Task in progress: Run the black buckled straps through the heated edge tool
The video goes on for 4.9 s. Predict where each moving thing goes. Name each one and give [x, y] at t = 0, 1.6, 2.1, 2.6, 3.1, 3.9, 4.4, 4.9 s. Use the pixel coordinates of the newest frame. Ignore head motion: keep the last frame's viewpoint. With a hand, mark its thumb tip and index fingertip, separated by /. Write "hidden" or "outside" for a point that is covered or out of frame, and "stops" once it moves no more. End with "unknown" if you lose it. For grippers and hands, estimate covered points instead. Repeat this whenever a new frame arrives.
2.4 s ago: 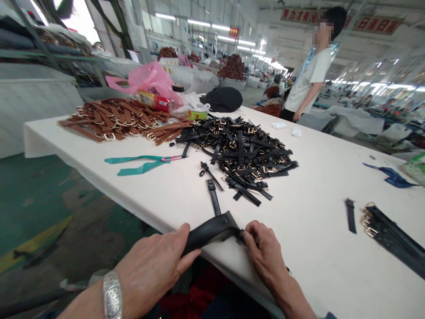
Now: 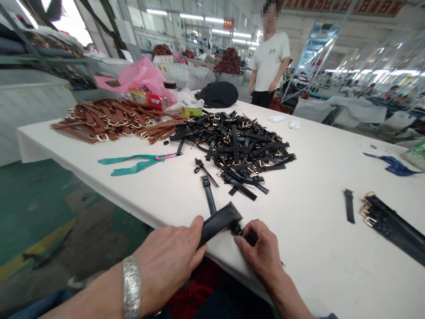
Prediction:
black handheld edge tool: [214, 226] [208, 219] [210, 224] [207, 224] [199, 246] [204, 240] [201, 236] hidden
left hand: [200, 243]/[199, 238] [199, 234]/[195, 231] [197, 242]/[195, 237] [192, 243]/[189, 239] [174, 268]/[181, 256] [183, 260]/[187, 250] [186, 255]/[187, 246] unknown
right hand: [241, 238]/[246, 240] [248, 246]/[248, 243] [248, 245]/[248, 244] [237, 233]/[233, 235] [240, 234]/[235, 236] [243, 235]/[240, 237] [242, 235]/[240, 237] [242, 233]/[240, 231]

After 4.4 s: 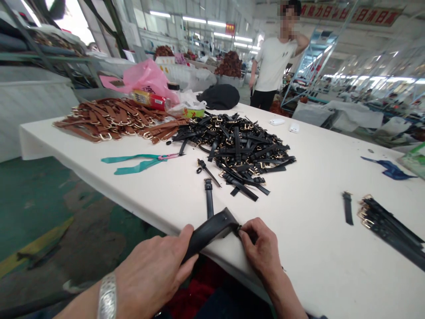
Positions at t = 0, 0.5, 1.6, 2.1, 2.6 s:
black handheld edge tool: [206, 234] hidden hidden [204, 231] [198, 230]
black buckled strap: [252, 237] [253, 236] [245, 242] [250, 240] [249, 242]
right hand: [245, 234]/[243, 236] [245, 233]/[243, 231] [239, 243]/[230, 245] [243, 241]/[242, 231] [244, 246]/[240, 235]

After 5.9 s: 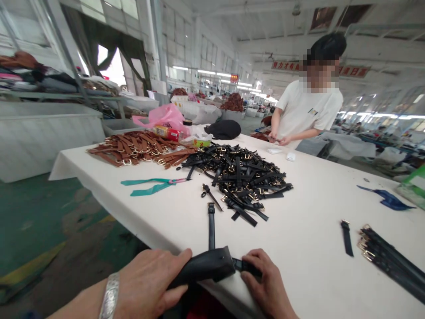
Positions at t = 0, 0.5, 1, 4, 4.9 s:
black handheld edge tool: [201, 268] [218, 255] [193, 255] hidden [211, 244]
black buckled strap: [251, 269] [254, 273] [251, 270] [366, 266] [366, 266]
black buckled strap: [212, 228] [212, 228] [212, 228] [250, 258] [251, 262]
left hand: [179, 285]/[190, 268] [204, 265]/[205, 258] [182, 264]/[184, 254] unknown
right hand: [248, 275]/[240, 265] [248, 272]/[243, 264] [248, 271]/[243, 262] [251, 261]/[238, 255] [246, 262]/[243, 255]

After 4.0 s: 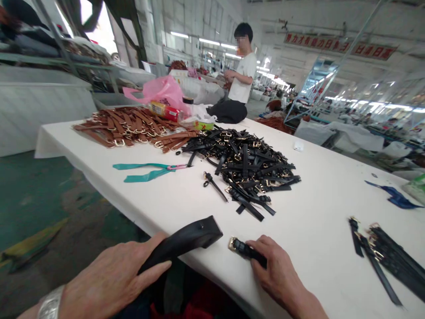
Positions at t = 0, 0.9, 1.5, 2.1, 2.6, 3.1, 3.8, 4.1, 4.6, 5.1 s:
black handheld edge tool: hidden [215, 241] [215, 250] [198, 226] hidden hidden [213, 252] [204, 257] [211, 244] [204, 250]
black buckled strap: [256, 255] [260, 258] [262, 261] [257, 255] [256, 263] [250, 264] [260, 266] [258, 265] stops
right hand: [258, 261]/[244, 253] [253, 260]/[249, 252] [256, 263]/[254, 259] [257, 255]/[250, 255] [253, 265]/[247, 262] [250, 267]/[241, 261] [246, 264]/[244, 264] [245, 265]/[242, 261] [244, 265]/[240, 262] [247, 264]/[246, 266]

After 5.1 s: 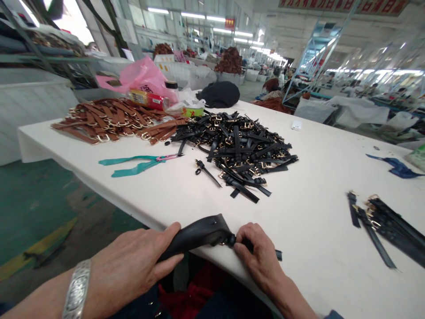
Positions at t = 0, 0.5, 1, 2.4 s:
black handheld edge tool: [194, 236] [190, 237] [214, 235] [209, 236]
left hand: [177, 252]/[177, 243] [171, 251]/[174, 242] [199, 245]/[201, 236] [195, 246]/[196, 235]
right hand: [240, 245]/[239, 247] [244, 235]/[242, 241] [247, 228]/[245, 236] [250, 250]/[245, 242]

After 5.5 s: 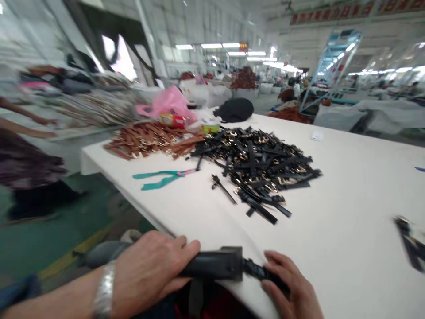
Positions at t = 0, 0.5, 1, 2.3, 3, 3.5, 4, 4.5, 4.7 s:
black handheld edge tool: [207, 265] [215, 260] [223, 255] [206, 253] [207, 252] [216, 265] [220, 278] [205, 275] [219, 276]
black buckled strap: [271, 277] [274, 278] [278, 279] [272, 276] [268, 286] [278, 292] stops

